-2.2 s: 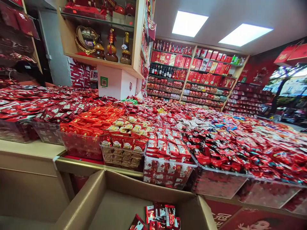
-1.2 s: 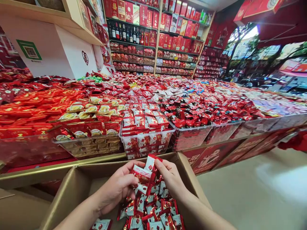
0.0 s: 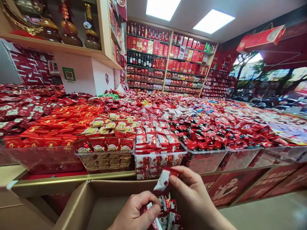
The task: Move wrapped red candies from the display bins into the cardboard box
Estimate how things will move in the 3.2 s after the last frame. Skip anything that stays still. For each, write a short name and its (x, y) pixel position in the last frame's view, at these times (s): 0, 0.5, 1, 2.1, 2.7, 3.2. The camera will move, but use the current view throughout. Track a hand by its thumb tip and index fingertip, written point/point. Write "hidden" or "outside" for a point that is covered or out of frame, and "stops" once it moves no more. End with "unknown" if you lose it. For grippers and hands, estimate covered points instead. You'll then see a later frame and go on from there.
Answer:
red and white wrapped candy: (164, 180) (145, 126) (142, 126) (142, 136) stops
red and white wrapped candy: (153, 216) (148, 208) (151, 208) (140, 185) (148, 185) (151, 185)
left hand: (160, 204)/(161, 213) (157, 202)/(157, 209) (151, 190)/(153, 196) (135, 171)/(136, 165) (144, 180)/(144, 181) (144, 177)/(147, 174)
right hand: (170, 184)/(167, 177) (143, 128)/(144, 124) (144, 129)/(142, 130) (154, 140)/(149, 138) (148, 193)/(148, 190) (162, 192)/(156, 185)

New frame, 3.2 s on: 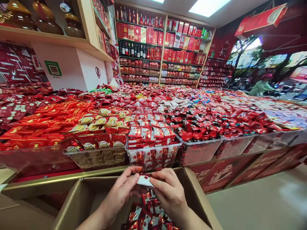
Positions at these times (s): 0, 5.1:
red and white wrapped candy: (145, 181) (145, 138)
right hand: (156, 187)/(149, 181) (151, 132)/(150, 134)

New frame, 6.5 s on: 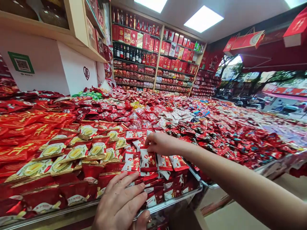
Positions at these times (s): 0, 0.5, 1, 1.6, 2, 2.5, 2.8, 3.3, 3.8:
red and white wrapped candy: (148, 160) (157, 155) (152, 153) (156, 158) stops
left hand: (141, 207)/(148, 199) (148, 175)/(154, 164) (155, 174)/(150, 163) (160, 170)/(155, 165) (158, 174)/(154, 163) (149, 147)/(146, 143) (149, 146)/(147, 143) (132, 140)/(130, 136) (134, 141)/(133, 137)
right hand: (148, 151)/(145, 148) (160, 170)/(157, 155) (160, 167)/(159, 157) (170, 166)/(166, 166) (173, 166)/(166, 158) (164, 147)/(161, 144) (161, 146)/(154, 141) (161, 142)/(155, 138) (167, 143)/(162, 142)

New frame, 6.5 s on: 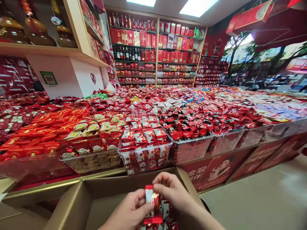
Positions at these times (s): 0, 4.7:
red and white wrapped candy: (153, 203) (133, 126)
right hand: (153, 189)/(154, 189) (137, 127)/(130, 126)

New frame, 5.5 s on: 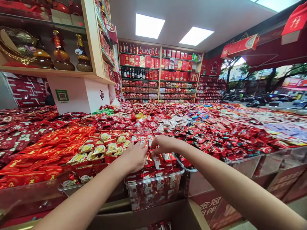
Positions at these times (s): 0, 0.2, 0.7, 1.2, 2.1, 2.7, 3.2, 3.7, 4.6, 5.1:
red and white wrapped candy: (150, 150) (152, 151) (156, 155) (156, 155) (156, 155) hidden hidden hidden hidden hidden
left hand: (148, 155)/(150, 151) (152, 157)/(149, 154) (151, 156)/(150, 152) (151, 152)/(152, 146) (149, 155)/(150, 148) (142, 156)/(145, 148) (140, 161)/(145, 154) (145, 161)/(142, 162) (148, 218)/(157, 216) unknown
right hand: (153, 153)/(152, 150) (156, 153)/(156, 153) (155, 146)/(156, 147) (156, 148)/(156, 149) (166, 155)/(166, 153) (146, 164)/(149, 157) (146, 158)/(147, 155) (154, 157)/(154, 156) (167, 219)/(163, 224) unknown

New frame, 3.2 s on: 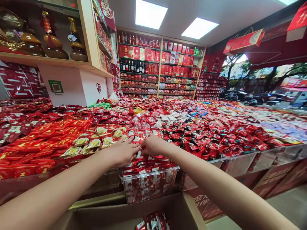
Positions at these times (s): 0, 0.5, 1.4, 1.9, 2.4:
left hand: (136, 156)/(142, 149) (142, 157)/(139, 157) (142, 214)/(151, 211) unknown
right hand: (143, 153)/(143, 150) (150, 153)/(151, 151) (161, 213)/(157, 218) unknown

